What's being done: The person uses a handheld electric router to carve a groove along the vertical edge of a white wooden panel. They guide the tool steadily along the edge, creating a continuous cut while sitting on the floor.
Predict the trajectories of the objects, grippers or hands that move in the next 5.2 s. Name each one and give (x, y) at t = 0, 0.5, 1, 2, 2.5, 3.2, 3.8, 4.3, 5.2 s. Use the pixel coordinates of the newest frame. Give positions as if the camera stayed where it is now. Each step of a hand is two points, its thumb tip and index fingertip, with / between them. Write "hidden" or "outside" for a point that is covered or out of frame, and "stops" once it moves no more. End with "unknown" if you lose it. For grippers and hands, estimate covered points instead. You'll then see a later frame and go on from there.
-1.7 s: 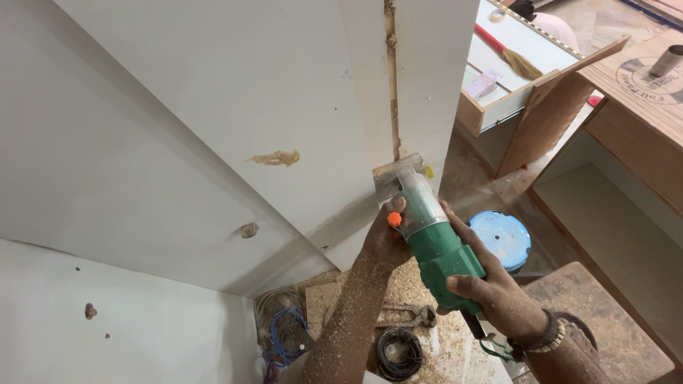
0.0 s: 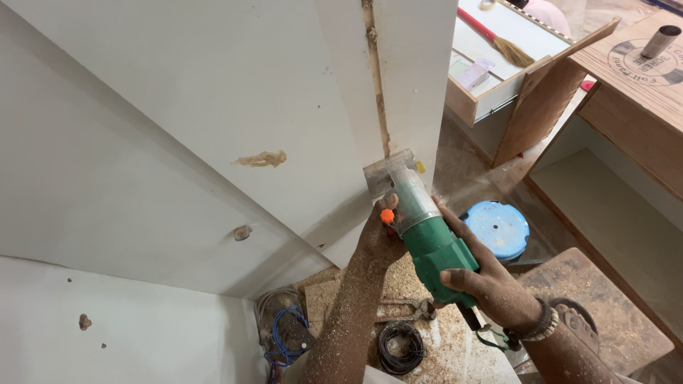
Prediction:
left hand: (392, 195)/(422, 190) (390, 194)/(420, 187) (389, 195)/(420, 188) (391, 197)/(419, 188) (391, 196)/(418, 190) (412, 226)/(428, 223) (419, 229)/(423, 214) (419, 230)/(428, 219) (427, 231)/(432, 222)
right hand: (446, 272)/(443, 209) (446, 276)/(443, 210) (446, 276)/(446, 212) (443, 276)/(445, 212) (444, 276)/(442, 211) (445, 278)/(444, 213) (441, 279)/(441, 214) (430, 295)/(442, 221) (429, 288)/(441, 219)

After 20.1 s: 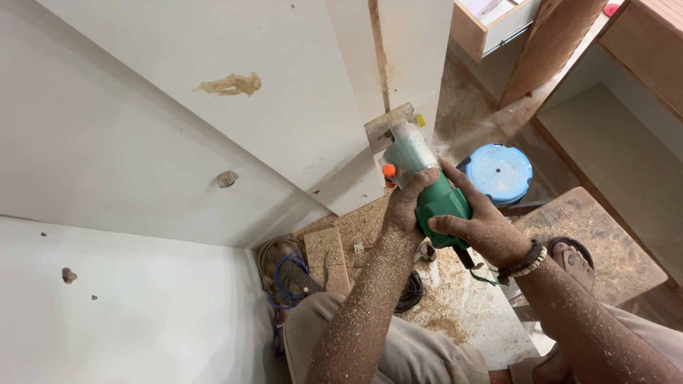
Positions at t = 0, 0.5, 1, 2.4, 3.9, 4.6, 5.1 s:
left hand: (428, 176)/(430, 167) (428, 176)/(429, 168) (428, 177)/(426, 167) (427, 180)/(425, 167) (428, 179)/(426, 165) (408, 168)/(421, 157) (405, 175)/(414, 160)
right hand: (431, 223)/(443, 163) (431, 224)/(443, 165) (430, 225)/(442, 166) (433, 228)/(443, 167) (430, 228)/(441, 167) (442, 220)/(452, 169) (437, 227)/(459, 179)

